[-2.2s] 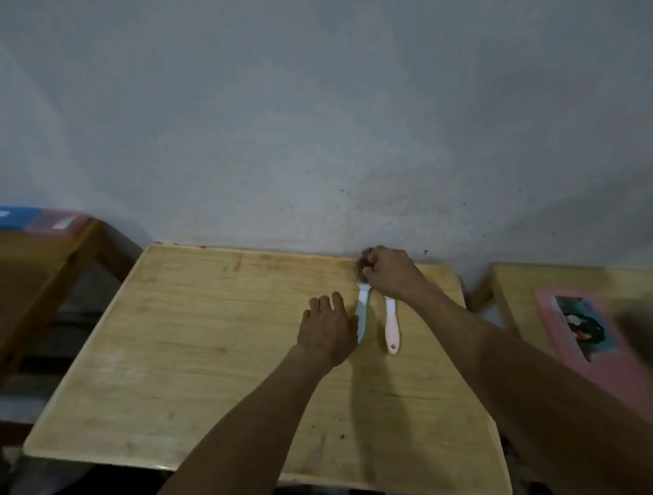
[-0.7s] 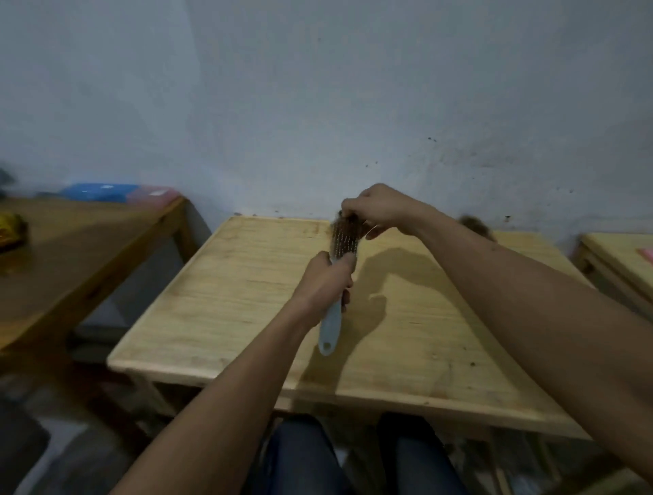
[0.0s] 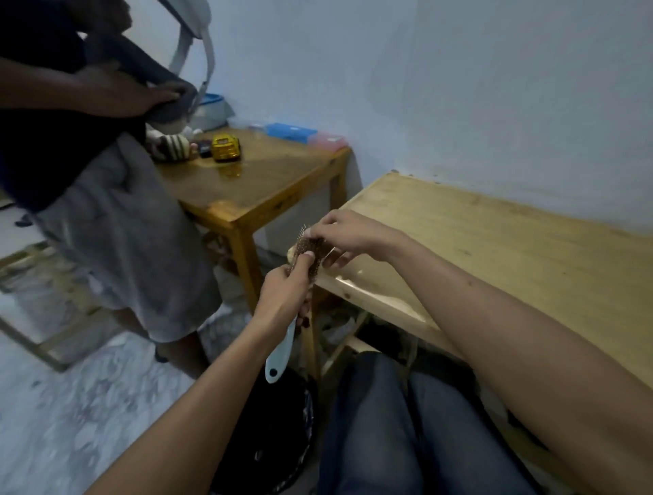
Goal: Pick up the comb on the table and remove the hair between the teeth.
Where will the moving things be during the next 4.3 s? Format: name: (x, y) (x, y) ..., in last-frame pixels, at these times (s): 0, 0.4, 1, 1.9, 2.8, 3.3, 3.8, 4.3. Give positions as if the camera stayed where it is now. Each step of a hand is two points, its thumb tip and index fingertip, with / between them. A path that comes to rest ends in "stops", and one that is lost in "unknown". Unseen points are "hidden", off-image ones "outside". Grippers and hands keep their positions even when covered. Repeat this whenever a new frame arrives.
light blue hairbrush: (294, 301) (219, 351) (202, 413) (165, 451) (192, 412) (190, 416) (177, 403) (198, 389)
left hand: (310, 252)/(316, 280) (230, 305)/(238, 330) (202, 378)/(204, 413) (163, 420)/(164, 453) (197, 392)/(193, 401) (194, 410)/(195, 403) (179, 396)/(164, 391) (199, 386)/(191, 367)
right hand: (307, 229)/(311, 239) (235, 281)/(235, 288) (233, 364)/(234, 367) (248, 337)/(247, 339) (218, 365)/(217, 357) (235, 355)/(239, 366) (230, 372)/(242, 384) (216, 360)/(204, 356)

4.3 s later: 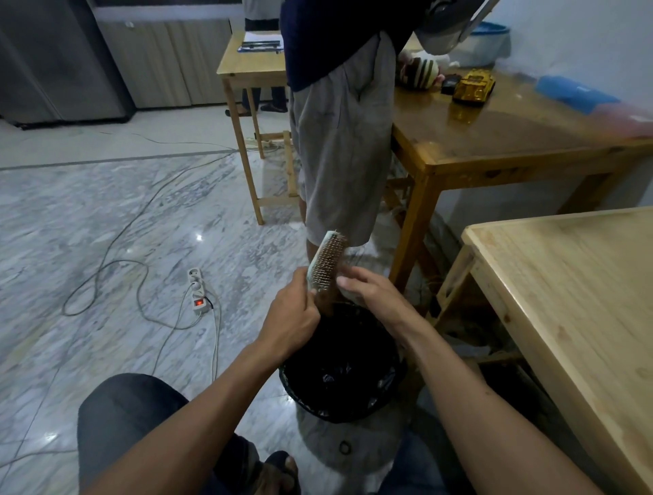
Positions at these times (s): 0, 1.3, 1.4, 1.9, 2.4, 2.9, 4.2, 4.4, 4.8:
light blue hairbrush: (311, 291) (255, 268) (262, 270) (308, 279) (266, 272) (303, 300) (269, 284) (250, 273) (287, 285)
left hand: (313, 289)/(317, 271) (257, 267)/(260, 262) (263, 264)/(264, 263) (308, 273)/(313, 275) (270, 271)/(276, 259) (308, 297)/(305, 300) (269, 282)/(272, 277) (253, 270)/(252, 271) (294, 279)/(292, 282)
right hand: (337, 280)/(331, 270) (348, 308)/(342, 317) (352, 312)/(343, 318) (328, 286)/(322, 297) (340, 321)/(337, 308) (328, 285)/(328, 291) (328, 312)/(330, 332) (346, 324)/(341, 331) (336, 270)/(342, 264)

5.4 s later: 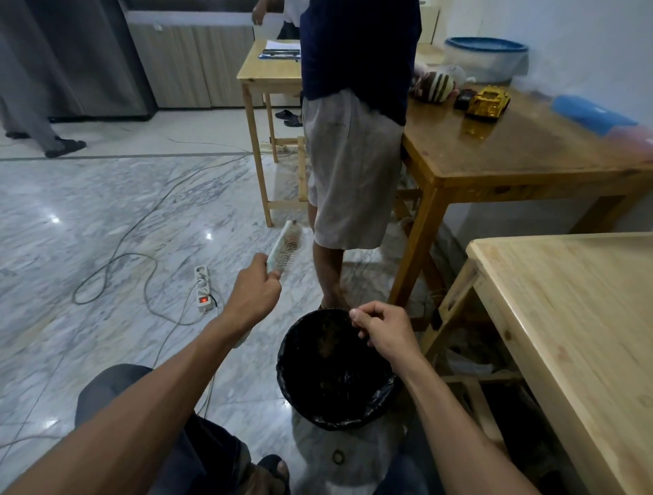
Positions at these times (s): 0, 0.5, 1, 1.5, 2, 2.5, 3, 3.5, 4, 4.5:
light blue hairbrush: (269, 276) (311, 298) (295, 290) (302, 293) (296, 290) (281, 280) (306, 284) (297, 273) (317, 286) (306, 281)
left hand: (276, 267)/(275, 272) (318, 295)/(318, 294) (301, 286)/(297, 285) (306, 288)/(304, 286) (303, 284)/(301, 283) (291, 271)/(289, 274) (312, 277)/(312, 280) (303, 268)/(302, 271) (323, 281)/(323, 281) (313, 275)/(314, 277)
right hand: (354, 311)/(351, 317) (352, 275)/(354, 274) (357, 310)/(352, 313) (343, 299)/(341, 307) (353, 277)/(355, 269) (363, 304)/(360, 309) (331, 283)/(329, 286) (362, 323)/(359, 333) (328, 297)/(327, 296) (355, 334)/(342, 313)

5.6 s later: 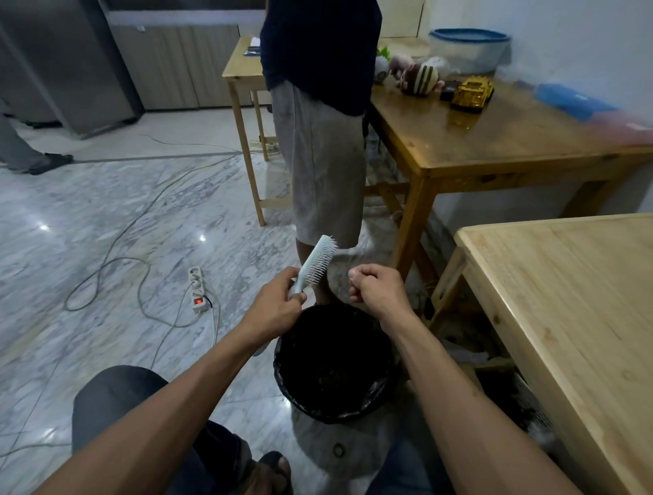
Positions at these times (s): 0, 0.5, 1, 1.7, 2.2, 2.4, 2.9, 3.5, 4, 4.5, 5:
light blue hairbrush: (298, 291) (312, 298) (314, 292) (306, 291) (313, 295) (316, 297) (297, 282) (309, 292) (295, 288) (300, 275) (282, 254)
left hand: (303, 290)/(310, 275) (312, 305)/(325, 288) (314, 299)/(324, 279) (301, 300)/(312, 278) (307, 303)/(319, 278) (310, 305)/(325, 283) (293, 293)/(299, 277) (304, 297)/(307, 291) (289, 293)/(290, 282) (298, 282)/(302, 263) (280, 263)/(280, 248)
right hand: (353, 271)/(347, 279) (342, 272)/(341, 279) (326, 272)/(323, 281) (334, 304)/(330, 314) (326, 291)/(326, 298) (336, 294)/(332, 302) (359, 314)/(351, 325) (352, 261)/(357, 259) (355, 284)/(350, 298) (327, 289)/(327, 298) (349, 329)/(333, 309)

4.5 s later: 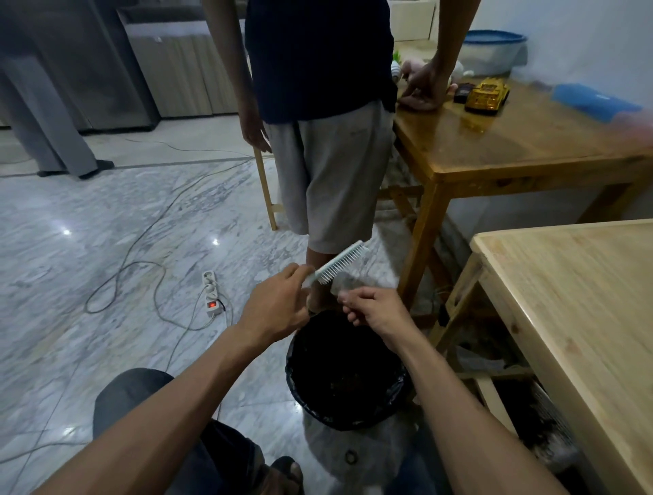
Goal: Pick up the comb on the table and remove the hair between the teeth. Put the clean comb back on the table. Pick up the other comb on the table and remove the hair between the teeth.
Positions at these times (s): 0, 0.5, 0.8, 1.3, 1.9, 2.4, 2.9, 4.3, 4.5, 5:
light blue hairbrush: (312, 281) (294, 260) (300, 275) (308, 282) (344, 263) (546, 255) outside outside stops
left hand: (311, 289)/(314, 269) (293, 269)/(292, 255) (300, 283)/(301, 270) (311, 288)/(309, 276) (347, 275)/(346, 258) (536, 283)/(526, 256) outside outside unknown
right hand: (339, 295)/(339, 304) (361, 335)/(345, 315) (350, 305)/(354, 316) (347, 298)/(363, 289) (382, 226)/(392, 216) (648, 205)/outside outside outside unknown

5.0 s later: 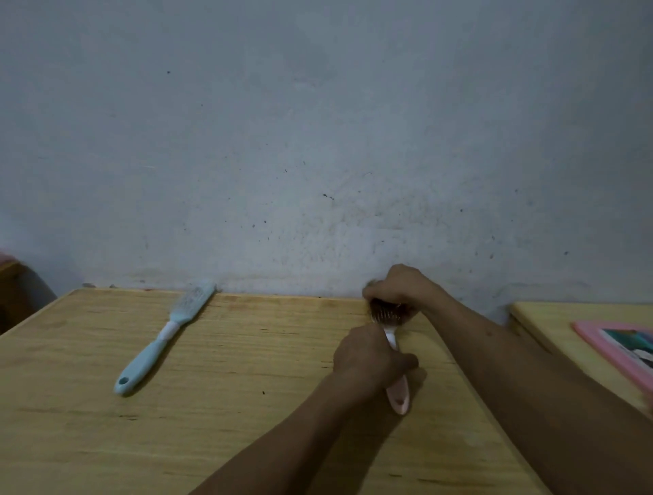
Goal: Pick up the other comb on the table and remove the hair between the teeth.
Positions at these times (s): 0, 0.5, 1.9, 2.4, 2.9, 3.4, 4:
pink hairbrush: (392, 345) (283, 340) hidden hidden hidden hidden hidden
left hand: (412, 355)/(388, 349) (308, 308)/(293, 334) unknown
right hand: (366, 296)/(385, 302) (291, 274)/(313, 281) unknown

